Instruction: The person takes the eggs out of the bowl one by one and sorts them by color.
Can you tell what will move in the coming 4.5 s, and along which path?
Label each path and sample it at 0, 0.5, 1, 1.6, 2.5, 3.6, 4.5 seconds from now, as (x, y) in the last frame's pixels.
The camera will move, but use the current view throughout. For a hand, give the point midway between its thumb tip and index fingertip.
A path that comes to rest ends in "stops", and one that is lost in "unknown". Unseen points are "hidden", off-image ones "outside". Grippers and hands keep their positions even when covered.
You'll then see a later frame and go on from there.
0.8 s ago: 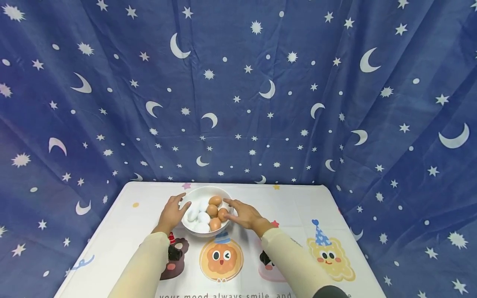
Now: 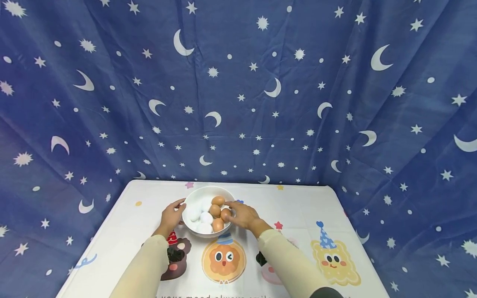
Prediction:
brown egg: (226, 214) (225, 214) (225, 215) (224, 215) (223, 214) (226, 209) (236, 207)
right hand: (224, 208) (221, 210) (223, 211) (223, 214) (222, 214) (224, 208) (234, 207)

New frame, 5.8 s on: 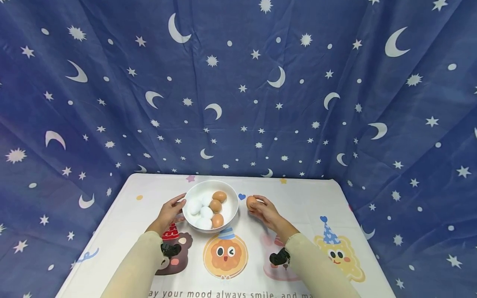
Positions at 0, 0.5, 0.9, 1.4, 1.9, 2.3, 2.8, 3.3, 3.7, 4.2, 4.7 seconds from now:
right hand: (251, 200) (258, 202) (259, 201) (259, 200) (259, 200) (259, 200) (263, 198) (256, 190) (233, 190) (219, 194) (215, 198)

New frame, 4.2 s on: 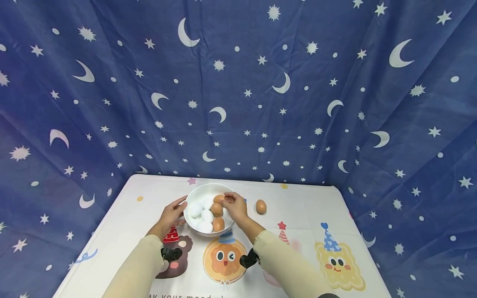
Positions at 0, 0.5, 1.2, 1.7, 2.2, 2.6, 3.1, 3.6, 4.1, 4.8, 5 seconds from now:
right hand: (221, 198) (217, 201) (215, 204) (215, 205) (215, 206) (215, 206) (215, 206) (215, 207) (213, 203) stops

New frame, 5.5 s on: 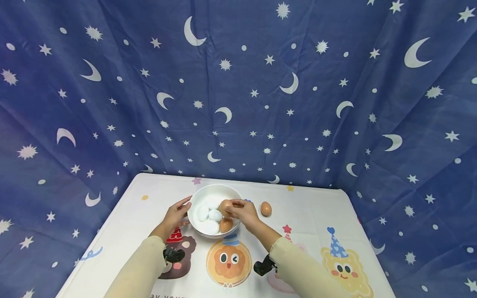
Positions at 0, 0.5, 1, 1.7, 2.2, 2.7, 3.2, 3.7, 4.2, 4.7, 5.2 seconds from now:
brown egg: (227, 206) (242, 206) (271, 204) (282, 210) (280, 209) stops
right hand: (227, 205) (241, 204) (270, 201) (283, 206) (281, 206) (281, 206) (280, 206) (281, 199) (252, 188) (227, 197) (225, 200)

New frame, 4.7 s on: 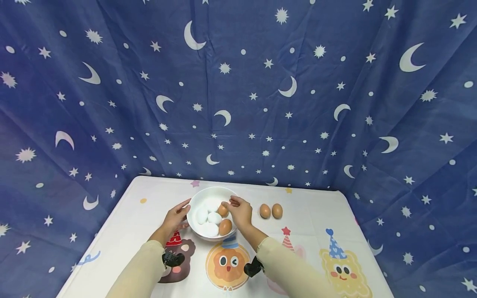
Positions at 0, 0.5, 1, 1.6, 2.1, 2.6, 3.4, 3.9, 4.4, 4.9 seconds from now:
brown egg: (223, 210) (224, 209) (222, 208) (221, 209) (221, 206) (221, 205) (230, 213) (255, 211) (281, 207) (290, 208)
right hand: (226, 199) (224, 202) (221, 205) (221, 206) (220, 204) (220, 205) (231, 212) (257, 209) (281, 205) (290, 205)

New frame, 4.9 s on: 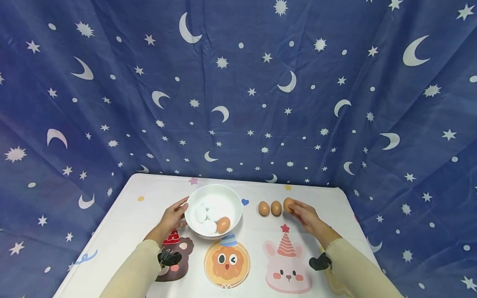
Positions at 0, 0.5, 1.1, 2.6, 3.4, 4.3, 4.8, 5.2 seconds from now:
right hand: (289, 202) (291, 205) (290, 207) (282, 193) (231, 207) (221, 215) (220, 220) (221, 222)

